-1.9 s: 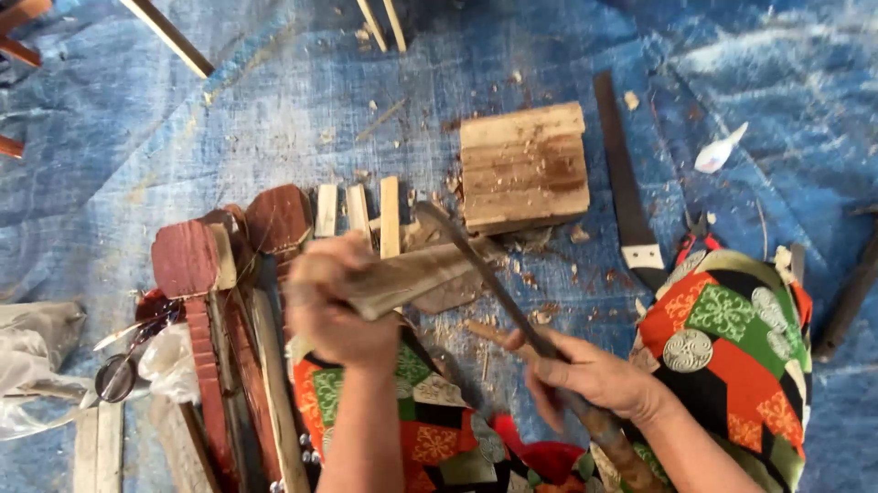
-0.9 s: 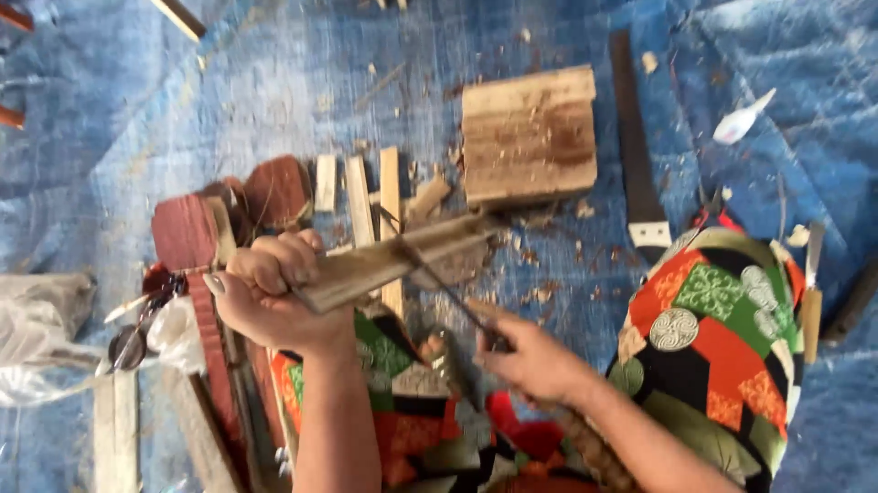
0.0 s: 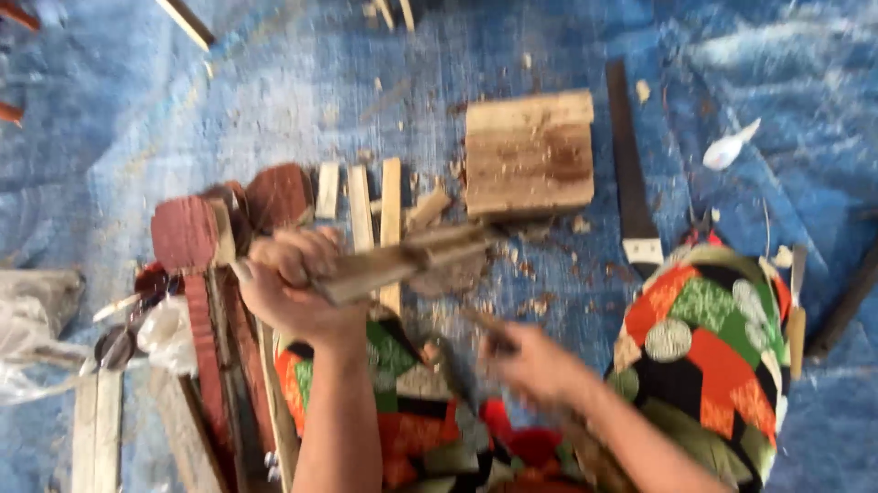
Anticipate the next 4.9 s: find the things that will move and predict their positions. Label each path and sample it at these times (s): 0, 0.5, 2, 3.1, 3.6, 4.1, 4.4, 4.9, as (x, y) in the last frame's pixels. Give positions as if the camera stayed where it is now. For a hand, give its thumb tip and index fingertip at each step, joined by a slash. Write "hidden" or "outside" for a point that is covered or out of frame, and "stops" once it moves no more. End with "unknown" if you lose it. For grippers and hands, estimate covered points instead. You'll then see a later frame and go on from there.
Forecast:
long weathered wooden slat: (403, 260) (404, 265) (395, 267) (394, 273) (401, 278) (404, 270) (400, 265) (340, 221)
hooked billhook knife with wooden handle: (499, 340) (496, 346) (494, 332) (486, 346) (488, 352) (490, 342) (482, 343) (556, 323)
left hand: (251, 263)/(291, 281) (248, 258)/(291, 280) (234, 248)/(288, 274) (240, 252)/(287, 285) (248, 257)/(298, 284) (252, 250)/(301, 281) (243, 246)/(295, 266) (182, 142)/(236, 160)
right hand: (481, 370)/(486, 361) (479, 366)/(487, 367) (479, 351)/(484, 350) (474, 366)/(477, 365) (466, 365)/(477, 371) (475, 358)/(481, 360) (461, 366)/(471, 365) (538, 334)/(544, 348)

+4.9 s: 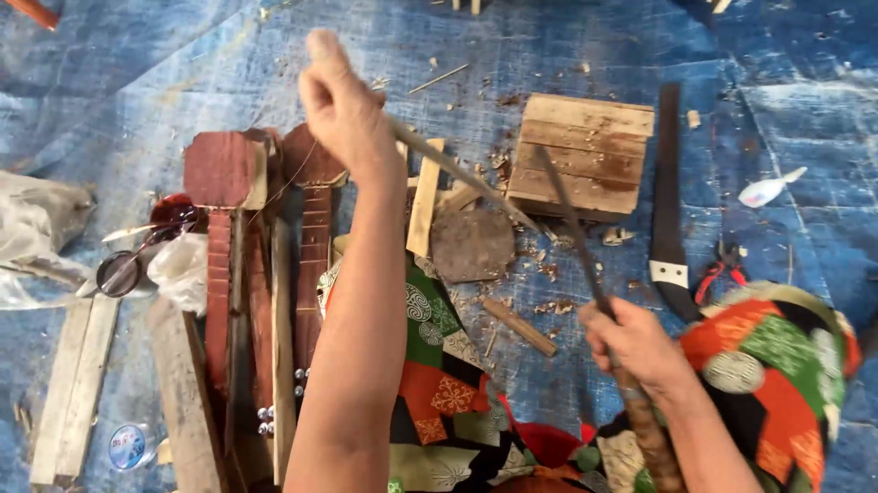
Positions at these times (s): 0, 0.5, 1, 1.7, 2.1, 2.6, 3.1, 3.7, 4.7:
long weathered wooden slat: (439, 162) (452, 163) (457, 124) (448, 134) (478, 152) (502, 179) (496, 189) (481, 162) (457, 180)
hooked billhook knife with wooden handle: (604, 307) (615, 342) (599, 345) (613, 356) (600, 350) (525, 311) (526, 314) (538, 305) (532, 310)
left hand: (320, 51)/(352, 84) (384, 61)/(340, 58) (435, 111)/(436, 106) (386, 85)/(392, 83) (434, 100)/(395, 58) (407, 132)/(423, 144) (381, 141)/(400, 150) (328, 101)/(375, 126) (307, 137)/(353, 151)
right hand: (583, 315)/(586, 330) (617, 352)/(609, 371) (603, 358)/(591, 367) (616, 375)/(605, 383) (594, 363)/(589, 376) (511, 337)/(520, 332) (510, 336)/(513, 329) (521, 318)/(530, 321) (518, 326)/(524, 326)

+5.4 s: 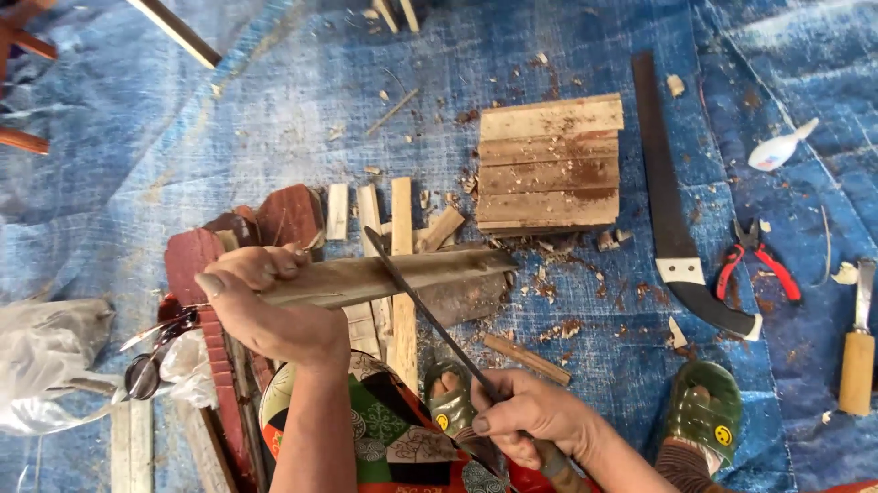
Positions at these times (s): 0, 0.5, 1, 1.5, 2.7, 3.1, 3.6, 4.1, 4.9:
long weathered wooden slat: (381, 277) (385, 277) (377, 276) (386, 281) (369, 286) (367, 292) (372, 294) (372, 278) (365, 273)
hooked billhook knife with wooden handle: (488, 389) (483, 393) (494, 362) (491, 383) (501, 378) (500, 374) (495, 379) (504, 375) (519, 338)
left hand: (202, 289)/(257, 284) (223, 287)/(266, 290) (231, 275)/(258, 274) (226, 281)/(268, 285) (204, 283)/(252, 282) (205, 286)/(245, 286) (217, 281)/(253, 284) (195, 272)/(242, 275) (196, 256)/(238, 264)
right hand: (481, 429)/(494, 416) (480, 437)/(496, 418) (495, 407)/(500, 387) (485, 427)/(494, 417) (493, 404)/(485, 384) (498, 397)/(493, 388) (490, 414)/(488, 398) (488, 384)/(489, 378) (511, 353)/(516, 353)

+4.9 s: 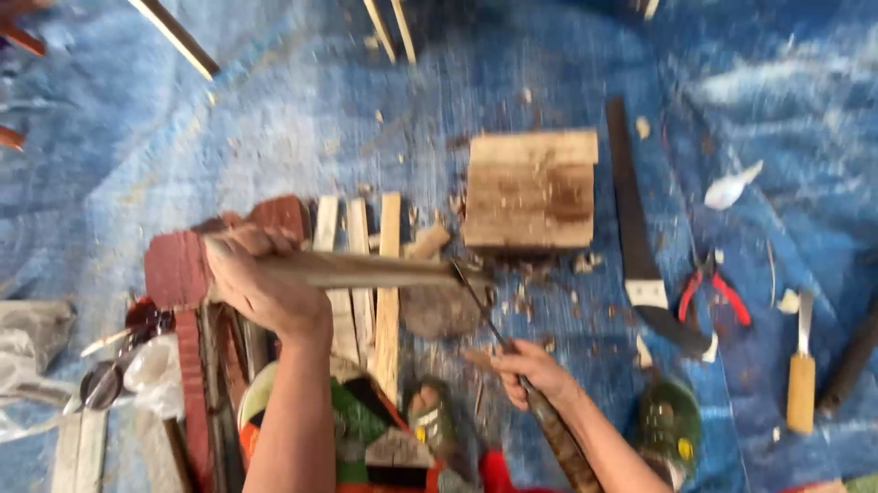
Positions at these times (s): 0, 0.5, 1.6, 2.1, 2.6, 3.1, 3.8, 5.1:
hooked billhook knife with wooden handle: (506, 348) (499, 363) (474, 391) (480, 375) (475, 362) (474, 383) (476, 367) (492, 352)
left hand: (214, 244)/(252, 255) (240, 258)/(280, 262) (236, 258)/(274, 261) (247, 247)/(276, 251) (229, 245)/(268, 250) (256, 243)/(283, 245) (238, 234)/(280, 239) (241, 227)/(268, 235)
right hand: (498, 362)/(503, 362) (490, 380)/(470, 358) (467, 411)/(466, 401) (478, 400)/(461, 367) (470, 379)/(468, 367) (465, 407)/(467, 384) (467, 392)/(465, 366) (480, 357)/(483, 347)

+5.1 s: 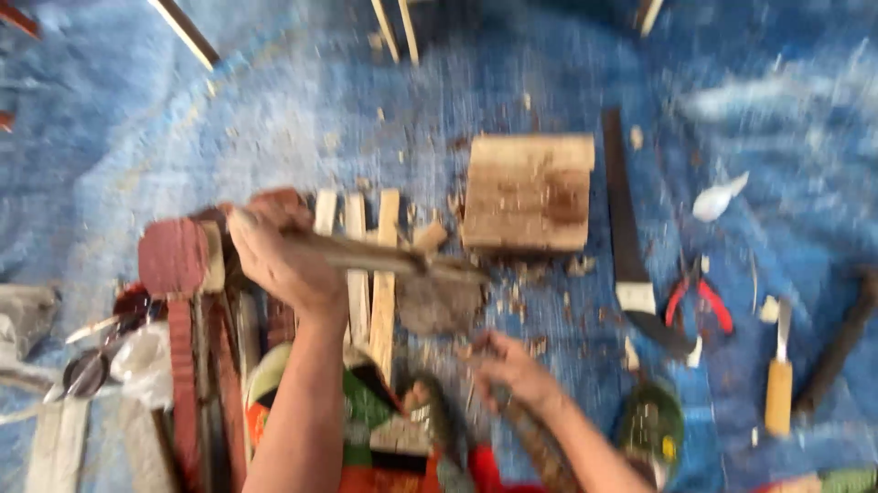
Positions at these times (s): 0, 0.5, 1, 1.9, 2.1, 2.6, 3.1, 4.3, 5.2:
long weathered wooden slat: (376, 256) (379, 260) (383, 261) (373, 256) (378, 253) (386, 251) (380, 253) (348, 248) (529, 199)
hooked billhook knife with wooden handle: (483, 356) (479, 357) (480, 350) (508, 349) (475, 365) (465, 379) (499, 358) (603, 308) (586, 315)
left hand: (249, 215)/(275, 225) (251, 217)/(290, 228) (245, 218)/(280, 230) (241, 215)/(270, 221) (244, 211)/(279, 221) (246, 212)/(283, 219) (236, 216)/(275, 226) (232, 184)/(265, 171) (533, 252)/(529, 245)
right hand: (472, 360)/(474, 351) (464, 362)/(474, 362) (474, 353)/(472, 366) (492, 360)/(504, 367) (458, 396)/(469, 386) (449, 414)/(458, 405) (479, 368)/(474, 358) (591, 314)/(615, 316) (585, 327)/(581, 295)

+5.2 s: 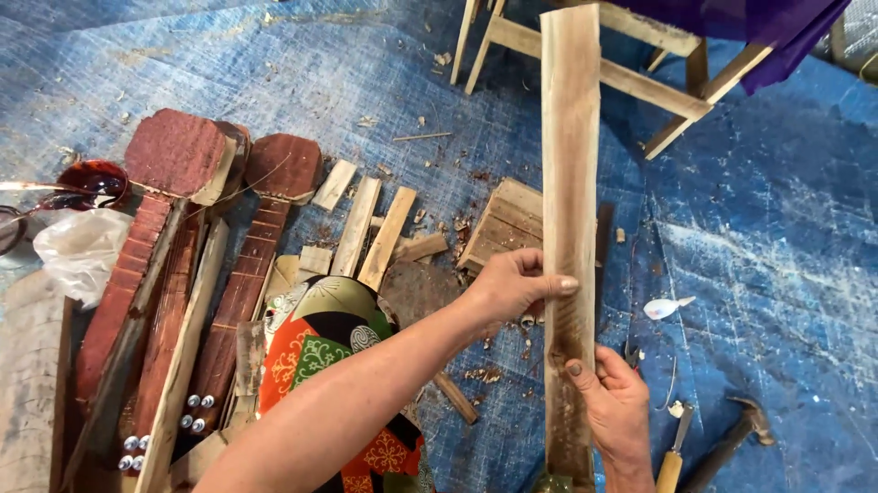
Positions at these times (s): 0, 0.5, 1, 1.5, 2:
long weathered wooden slat: (571, 246) (509, 231) (478, 248) (484, 251) (502, 254)
hooked billhook knife with wooden handle: (570, 363) (572, 360) (572, 360) (587, 386) (547, 378)
left hand: (569, 289)/(562, 282) (467, 157)/(508, 190) (451, 151)/(481, 139) (481, 202)/(467, 184) (450, 171)/(458, 159)
right hand: (573, 371)/(574, 344) (513, 389)/(531, 345) (516, 395)/(534, 339) (572, 383)/(580, 368) (496, 395)/(494, 389)

